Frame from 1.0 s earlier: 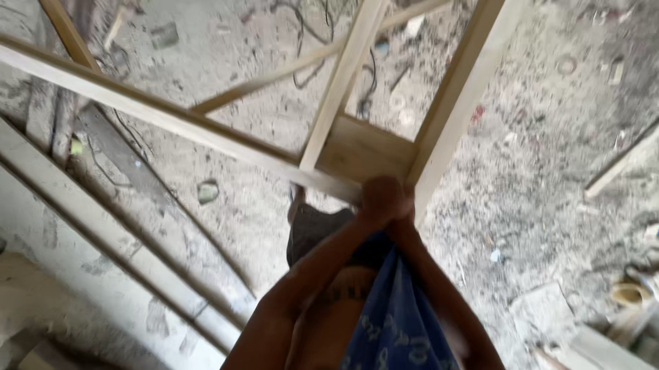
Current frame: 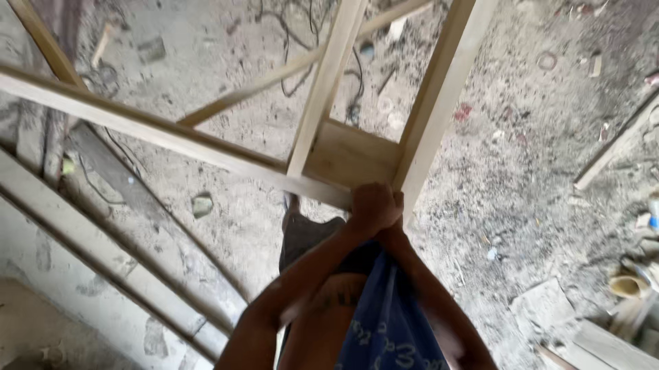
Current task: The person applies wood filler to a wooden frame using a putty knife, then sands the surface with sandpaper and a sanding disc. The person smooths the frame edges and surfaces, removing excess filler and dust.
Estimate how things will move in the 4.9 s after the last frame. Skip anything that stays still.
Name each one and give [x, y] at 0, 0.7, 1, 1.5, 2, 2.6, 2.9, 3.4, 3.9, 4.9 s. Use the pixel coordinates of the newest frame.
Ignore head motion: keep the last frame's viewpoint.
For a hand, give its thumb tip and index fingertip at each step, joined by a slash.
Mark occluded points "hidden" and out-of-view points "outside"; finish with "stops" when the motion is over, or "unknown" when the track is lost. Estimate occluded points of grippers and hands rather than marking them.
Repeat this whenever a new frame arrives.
left hand: [402, 187]/[386, 191] [367, 229]/[359, 231] [409, 266]/[403, 262] [351, 228]/[343, 231] [405, 209]/[386, 192] [406, 205]/[389, 201] [403, 200]/[387, 197] [407, 192]/[388, 191] stops
right hand: [364, 202]/[367, 202] [360, 195]/[363, 201] [351, 192]/[361, 202] [355, 189]/[363, 201] [351, 199]/[362, 193] [355, 203]/[360, 182] [359, 208]/[366, 188] [356, 198]/[362, 178] [355, 195]/[359, 175] [356, 206]/[359, 188]

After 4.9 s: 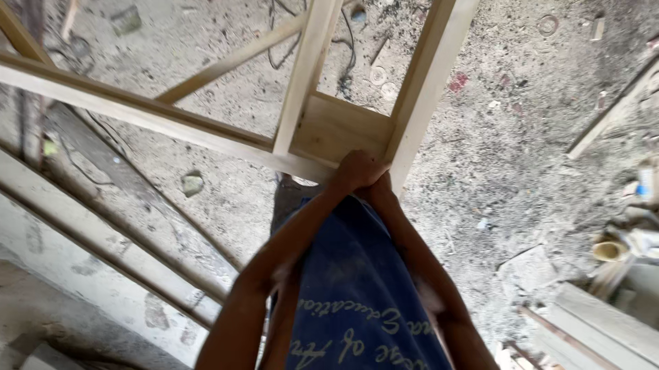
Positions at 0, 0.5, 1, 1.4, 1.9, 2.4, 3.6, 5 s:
small folded piece of sandpaper: hidden hidden hidden hidden hidden hidden [435, 205] [437, 261]
left hand: [401, 166]/[381, 170] [396, 175]/[373, 173] [397, 172]/[374, 171] [398, 175]/[376, 175] [397, 164]/[376, 166] [389, 164]/[374, 168] [385, 183]/[377, 181] [329, 187]/[322, 175]
right hand: [346, 184]/[348, 165] [345, 179]/[348, 161] [343, 172]/[346, 153] [355, 157]/[357, 144] [347, 164]/[354, 148] [347, 167]/[351, 153] [456, 173]/[444, 191] [444, 236]/[439, 242]

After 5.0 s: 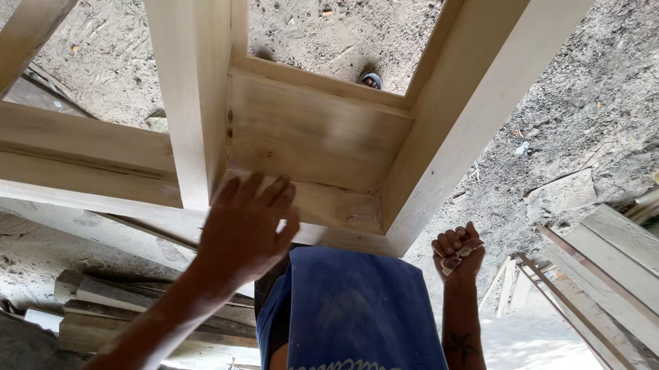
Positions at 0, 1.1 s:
small folded piece of sandpaper: [456, 258] [480, 243]
left hand: [301, 221]/[292, 191] [377, 253]/[374, 212]
right hand: [471, 222]/[463, 236] [494, 233]/[493, 212]

